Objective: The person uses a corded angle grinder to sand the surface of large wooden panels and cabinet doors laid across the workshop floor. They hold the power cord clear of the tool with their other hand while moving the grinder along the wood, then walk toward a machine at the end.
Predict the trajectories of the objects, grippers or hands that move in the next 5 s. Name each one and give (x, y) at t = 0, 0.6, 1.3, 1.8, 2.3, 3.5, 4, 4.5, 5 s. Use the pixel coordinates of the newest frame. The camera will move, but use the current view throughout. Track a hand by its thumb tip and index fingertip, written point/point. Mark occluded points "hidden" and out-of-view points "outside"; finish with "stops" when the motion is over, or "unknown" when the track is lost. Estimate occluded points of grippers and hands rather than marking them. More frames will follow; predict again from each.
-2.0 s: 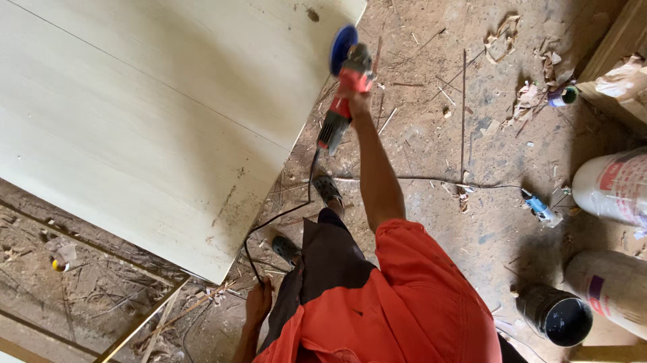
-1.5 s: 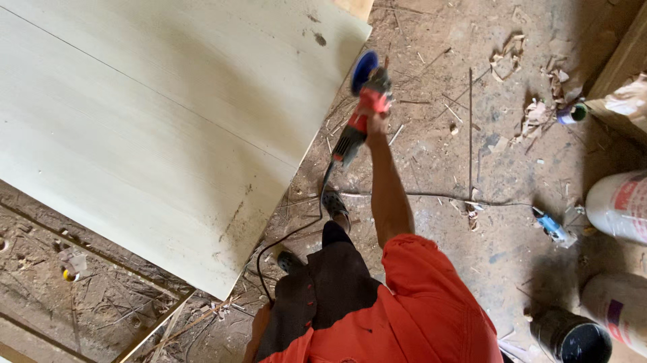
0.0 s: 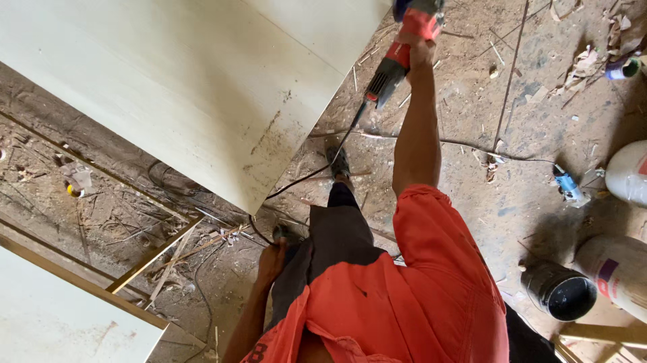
red angle grinder with blue disc: (404, 45) (289, 208) (333, 136) (302, 204) (312, 161) (295, 195) (407, 35) outside (321, 139)
black power cord: (293, 184) (230, 250) (250, 238) (224, 266) (234, 260) (240, 230) (312, 162) (320, 147) (229, 229)
left hand: (284, 236)/(284, 251) (228, 279)/(229, 285) (242, 288)/(250, 291) (215, 301)/(224, 305) (231, 310)/(240, 311) (241, 277)/(243, 281) (315, 224)/(308, 229) (326, 213)/(323, 220) (255, 270)/(261, 273)
right hand: (397, 30)/(407, 21) (277, 220)/(286, 203) (318, 135)/(332, 119) (293, 209)/(303, 190) (296, 162)/(316, 141) (297, 176)/(281, 176) (419, 4)/outside outside (322, 118)/(322, 117)

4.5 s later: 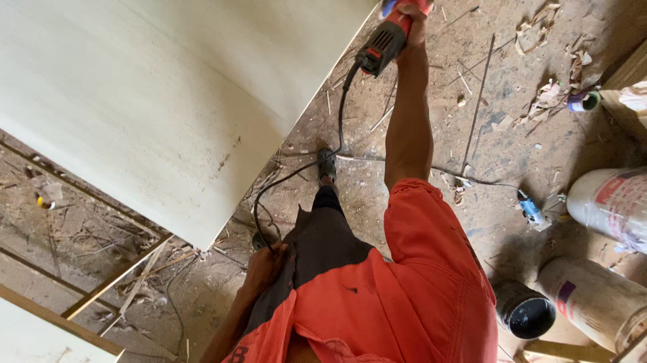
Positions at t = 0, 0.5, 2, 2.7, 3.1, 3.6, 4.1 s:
red angle grinder with blue disc: (394, 28) (278, 178) (303, 283) (212, 274) (154, 222) (212, 271) (133, 210)
black power cord: (281, 180) (194, 255) (189, 197) (131, 172) (89, 144) (110, 157) (65, 129)
left hand: (284, 246)/(282, 251) (218, 295)/(226, 297) (167, 213)/(174, 219) (87, 185)/(87, 183) (53, 159)/(42, 155) (48, 168)/(57, 163) (2, 127)/(14, 122)
right hand: outside (277, 161)/(278, 157) (310, 286)/(319, 286) (218, 276)/(227, 270) (149, 221)/(170, 220) (213, 271)/(224, 268) (118, 197)/(135, 201)

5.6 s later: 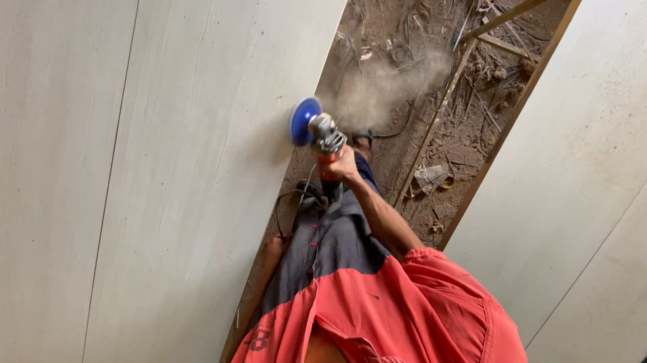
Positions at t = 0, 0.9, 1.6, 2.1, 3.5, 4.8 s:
red angle grinder with blue disc: (326, 149) (358, 55) (314, 216) (318, 164) (257, 309) outside
black power cord: (285, 195) (294, 194) (261, 286) (272, 264) (235, 361) outside
left hand: (294, 228)/(291, 233) (295, 252)/(296, 257) (268, 318)/(264, 326) (273, 313)/(275, 317) outside outside
right hand: (318, 159)/(320, 142) (351, 55)/(352, 42) (311, 229)/(311, 213) (308, 160)/(309, 149) (253, 318)/(253, 307) outside

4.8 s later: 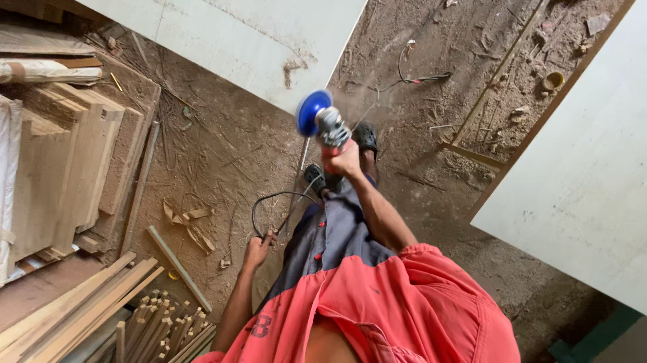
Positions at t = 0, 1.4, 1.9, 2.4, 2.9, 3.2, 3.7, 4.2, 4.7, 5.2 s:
red angle grinder with blue disc: (329, 139) (343, 144) (327, 140) (381, 27) (384, 10) (333, 114) (364, 69) outside outside outside
black power cord: (271, 196) (258, 202) (264, 192) (303, 147) (304, 142) (288, 180) (310, 145) (385, 35) (359, 71) (384, 25)
left hand: (275, 225)/(278, 236) (250, 229)/(252, 236) (262, 216)/(265, 222) (299, 178)/(299, 191) (311, 173)/(314, 189) (297, 195)/(302, 207) (309, 160)/(313, 174) (369, 90)/(368, 114) (377, 95)/(371, 118) (390, 38)/(384, 69)
right hand: (323, 152)/(327, 141) (344, 136)/(338, 133) (330, 121)/(320, 124) outside/(371, 2) outside (334, 98)/(326, 103) (367, 46)/(350, 56) outside outside outside

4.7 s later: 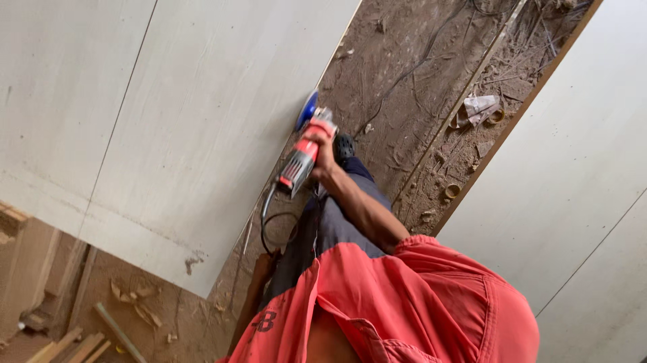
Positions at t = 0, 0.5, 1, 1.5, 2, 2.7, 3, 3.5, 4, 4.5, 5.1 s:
red angle grinder with blue disc: (307, 148) (335, 102) outside (367, 48) outside outside outside outside outside outside outside
black power cord: (273, 217) (290, 187) (347, 78) (318, 130) (373, 56) (379, 8) (385, 9) outside outside (332, 99) (257, 116)
left hand: (285, 242)/(284, 254) (292, 205)/(291, 220) (333, 135)/(332, 157) (333, 143)/(326, 166) (368, 67)/(356, 96) (388, 24)/(382, 62) (389, 17)/(381, 52) outside outside (321, 129)/(340, 122) (273, 145)/(288, 155)
right hand: (308, 135)/(302, 133) (338, 81)/(327, 86) outside (371, 27)/(357, 35) outside outside outside outside outside outside outside

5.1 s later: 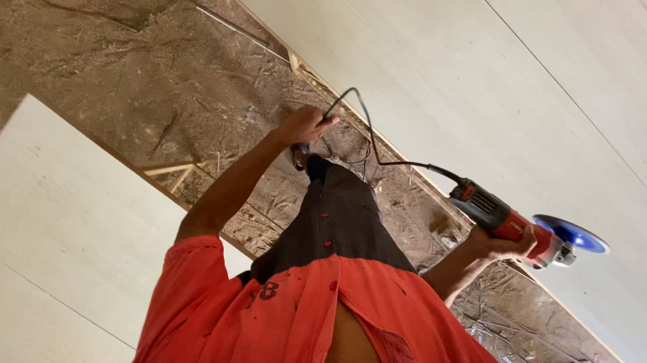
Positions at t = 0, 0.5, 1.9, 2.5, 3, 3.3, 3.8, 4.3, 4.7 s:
red angle grinder with blue disc: (516, 227) (418, 198) outside outside outside outside outside outside outside
black power cord: (366, 116) (343, 72) outside outside outside outside outside outside outside
left hand: (335, 124)/(320, 134) (308, 81)/(295, 67) outside outside outside outside outside outside outside
right hand: (520, 225)/(539, 222) (426, 194)/(448, 200) outside outside outside outside outside outside outside

